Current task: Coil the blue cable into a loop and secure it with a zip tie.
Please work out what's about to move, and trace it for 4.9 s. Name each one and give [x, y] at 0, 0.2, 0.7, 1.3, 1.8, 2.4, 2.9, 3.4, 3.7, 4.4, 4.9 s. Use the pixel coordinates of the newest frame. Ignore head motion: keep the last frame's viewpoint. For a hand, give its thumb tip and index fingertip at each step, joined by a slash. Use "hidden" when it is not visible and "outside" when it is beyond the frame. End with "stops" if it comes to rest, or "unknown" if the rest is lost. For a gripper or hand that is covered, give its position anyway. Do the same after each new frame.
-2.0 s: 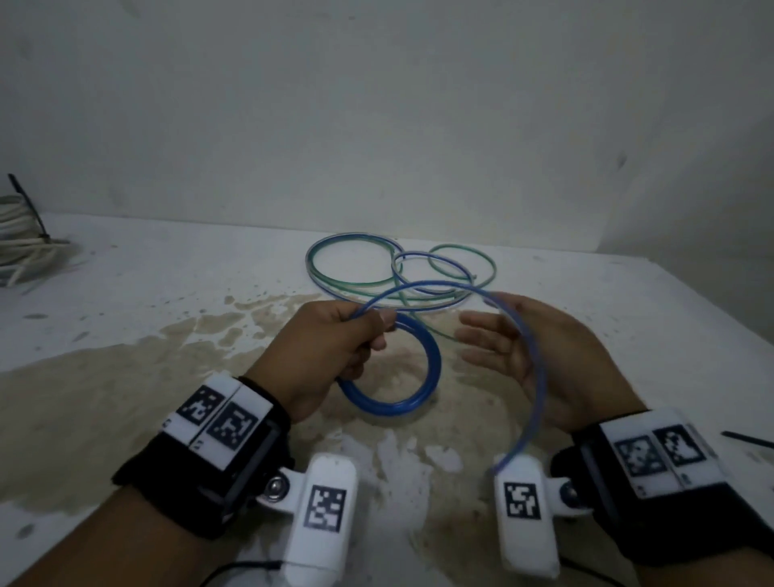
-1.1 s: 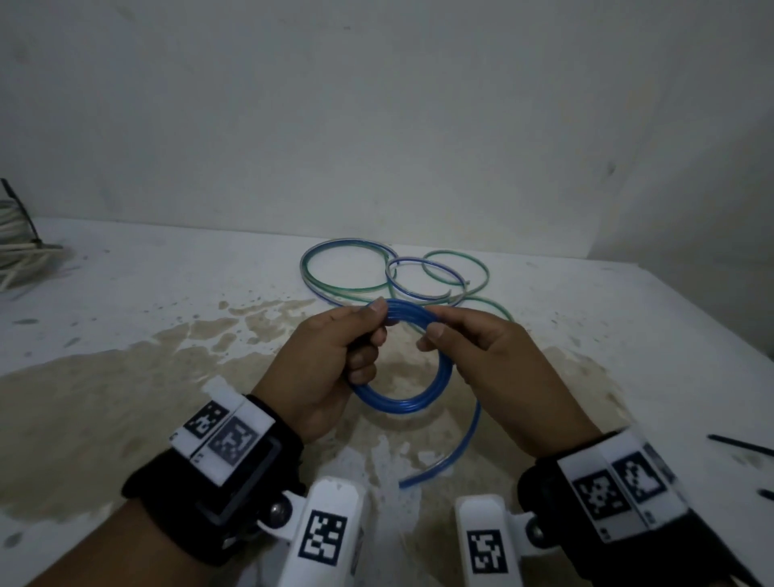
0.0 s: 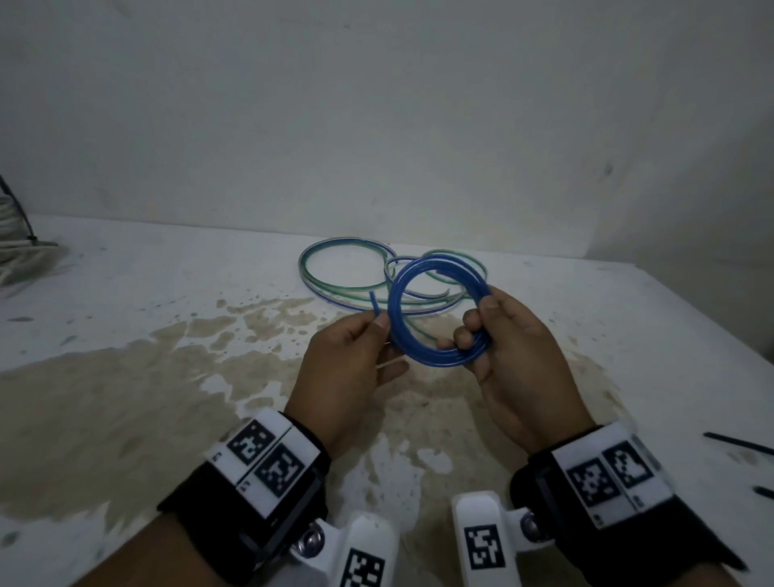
blue cable: [439, 310] [424, 307] [406, 323] [440, 396] [539, 386] [565, 435] [534, 410] [463, 349] [427, 332] [446, 359] [439, 369]
black zip tie: [740, 442] [740, 442] [740, 442] [740, 442] [740, 442] [740, 442] outside [600, 275] [459, 295] [453, 326] [443, 309]
left hand: [387, 311]/[413, 318] [372, 303]/[405, 307] [365, 291]/[391, 297] [418, 326]/[429, 320] [507, 320]/[523, 327] [526, 364]/[550, 378] [490, 349]/[514, 355] [416, 309]/[433, 308] [385, 292]/[407, 296] [425, 307]/[450, 309] [432, 298]/[447, 293]
right hand: [482, 296]/[458, 282] [463, 303]/[440, 297] [449, 311]/[436, 299] [449, 327]/[424, 314] [580, 334]/[562, 323] outside outside [591, 278]/[573, 297] [477, 308]/[470, 336] [462, 317]/[440, 334] [443, 329]/[452, 364]

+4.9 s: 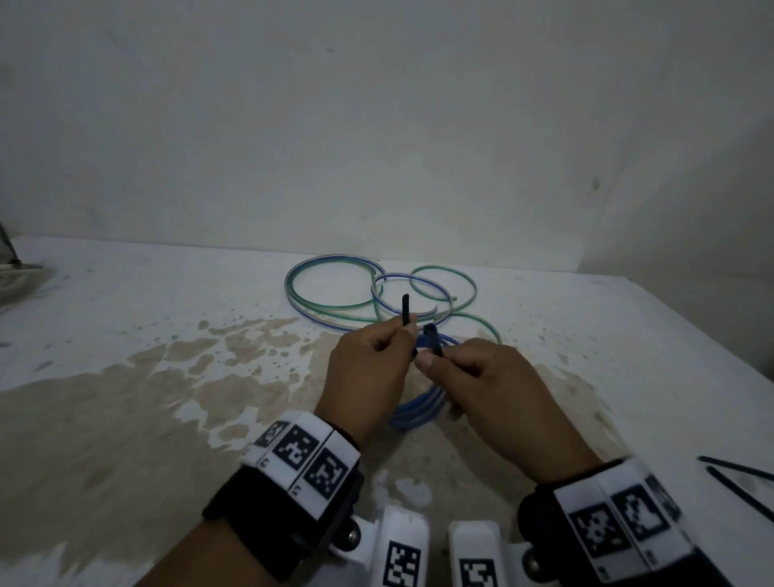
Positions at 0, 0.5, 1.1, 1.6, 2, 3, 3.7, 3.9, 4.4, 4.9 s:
blue cable: [418, 393] [418, 397] [426, 404] [428, 405] [435, 408] [439, 415] [448, 415] [443, 420] [454, 423] [461, 419]
black zip tie: [418, 333] [422, 327] [440, 323] [437, 326] [446, 333] [452, 345] [472, 330] [459, 341] [468, 328] [498, 316]
left hand: [411, 320]/[427, 314] [412, 324]/[420, 309] [422, 330]/[438, 326] [420, 334]/[438, 341] [435, 341]/[440, 358] [440, 343]/[438, 376] [439, 332]/[451, 354] [438, 321]/[450, 338] [458, 339]/[463, 330] [463, 351]/[469, 348]
right hand: [419, 353]/[430, 390] [439, 343]/[436, 328] [457, 330]/[444, 311] [445, 337]/[439, 322] [451, 335]/[442, 339] [453, 334]/[456, 358] [459, 327]/[458, 349] [456, 326]/[451, 339] [457, 330]/[451, 340] [501, 301]/[498, 317]

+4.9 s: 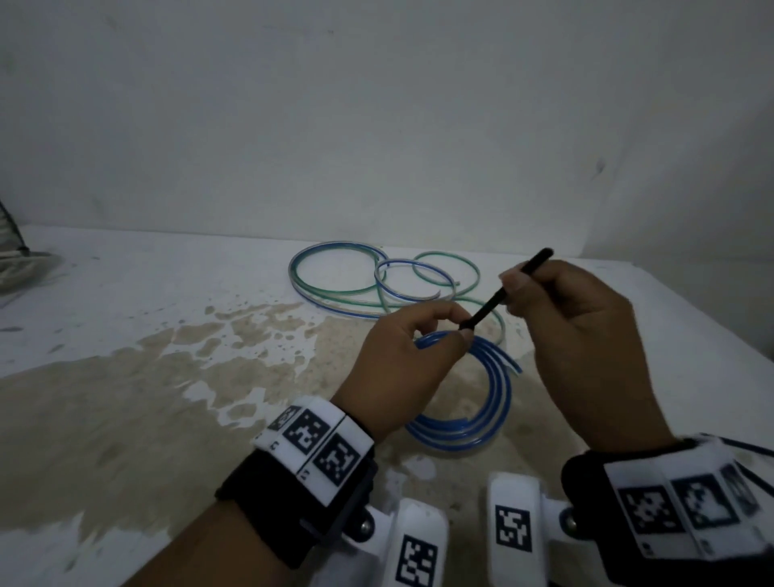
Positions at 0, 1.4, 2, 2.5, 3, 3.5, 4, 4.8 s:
blue cable: [463, 395] [471, 335] outside outside outside outside outside outside
black zip tie: [499, 294] [520, 264] outside outside outside outside outside outside
left hand: [465, 329]/[470, 326] [426, 343]/[440, 350] [84, 388]/[115, 389] outside outside outside outside [173, 260]/[177, 252]
right hand: [503, 277]/[500, 293] [502, 287]/[482, 277] [179, 329]/[166, 318] outside outside outside outside [334, 307]/[362, 325]

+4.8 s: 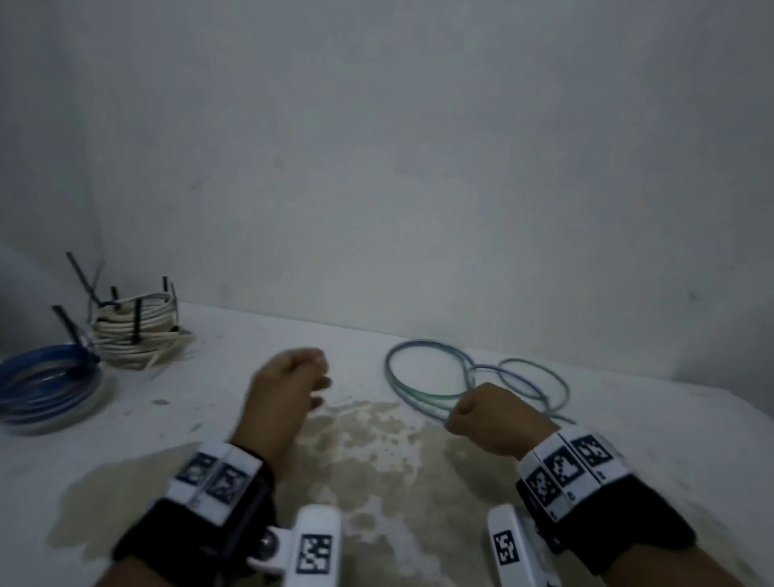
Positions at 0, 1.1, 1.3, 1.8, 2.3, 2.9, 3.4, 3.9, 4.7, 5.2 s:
blue cable: [460, 375] [441, 367] [442, 391] [447, 407] [459, 358] [433, 318] [440, 358] [396, 373] [411, 381] [404, 372]
left hand: [327, 366]/[335, 360] [389, 385]/[413, 391] [378, 367]/[396, 367] [335, 370]/[319, 376] [433, 355]/[434, 358] [415, 307]/[443, 329] [477, 367]/[489, 374] [428, 340]/[452, 371] [440, 334]/[464, 365] [413, 318]/[431, 336]
right hand: [450, 419]/[476, 441] [484, 375]/[479, 380] [480, 429]/[478, 432] [650, 410]/[648, 422] [604, 346]/[606, 359] [539, 413]/[529, 395] [540, 378]/[539, 377] [456, 446]/[433, 453] [445, 467]/[444, 498] [462, 491]/[473, 505]

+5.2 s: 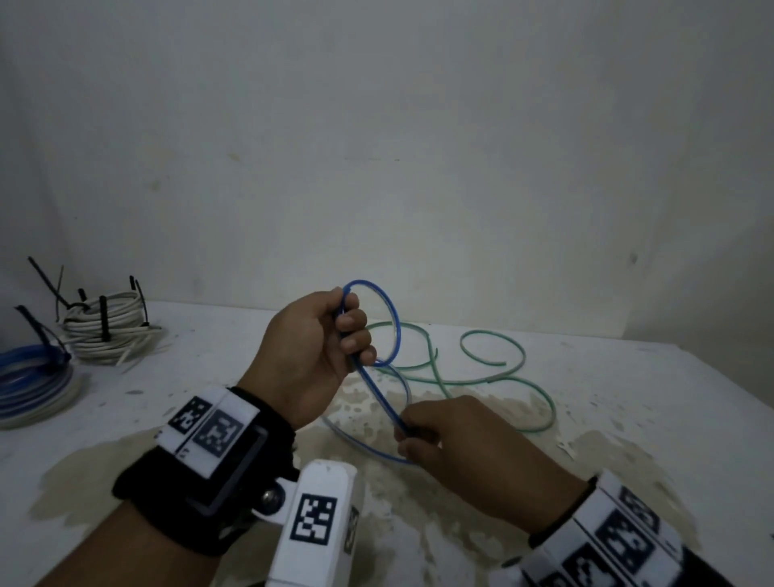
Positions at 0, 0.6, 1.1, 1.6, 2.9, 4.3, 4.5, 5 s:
blue cable: [370, 351] [389, 343] [382, 358] [382, 374] [428, 331] [482, 324] [487, 332] [461, 350]
left hand: [342, 289]/[354, 302] [351, 285]/[387, 303] [359, 322]/[390, 352] [373, 333]/[382, 367] [386, 292]/[418, 323] [397, 439]/[399, 422] [410, 415]/[405, 415] [395, 389]/[401, 406]
right hand: [392, 436]/[402, 447] [450, 340]/[443, 349] [413, 301]/[391, 294] [401, 335]/[380, 327] [438, 284]/[426, 280] [530, 283]/[507, 283] [529, 297]/[504, 291] [514, 316]/[489, 315]

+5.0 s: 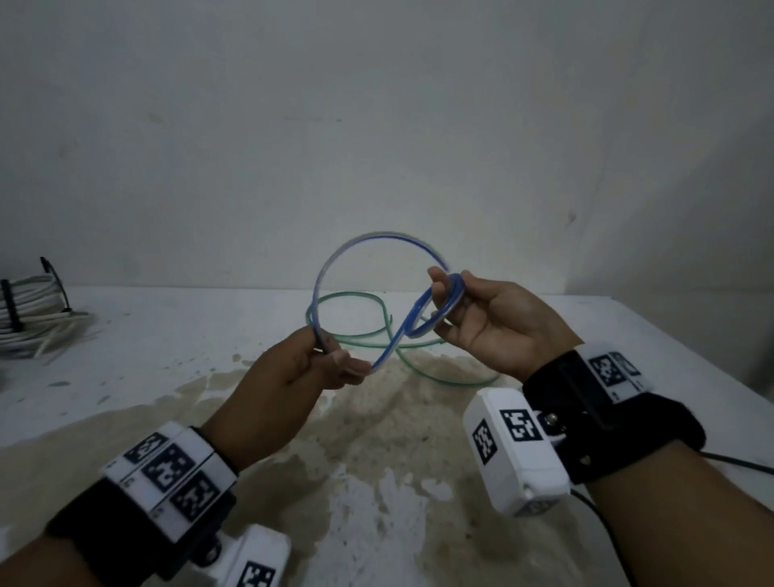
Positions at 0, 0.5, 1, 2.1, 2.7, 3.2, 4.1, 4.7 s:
blue cable: [405, 309] [382, 326] [369, 340] [391, 374] [428, 346] [399, 398] [435, 417] [431, 419]
black zip tie: hidden [708, 474] [708, 474] [708, 474] [708, 474] [708, 474] [708, 474] [671, 442]
left hand: [340, 352]/[346, 368] [389, 378]/[391, 387] [376, 341]/[384, 346] [362, 302]/[382, 331] [375, 312]/[405, 326] [379, 327]/[387, 345] [397, 372]/[425, 377] [399, 385]/[425, 379]
right hand: [456, 273]/[432, 272] [400, 300]/[380, 311] [368, 340]/[347, 356] [422, 343]/[389, 350] [465, 334]/[437, 326] [420, 355]/[400, 344] [634, 398]/[648, 404] [661, 437]/[676, 445]

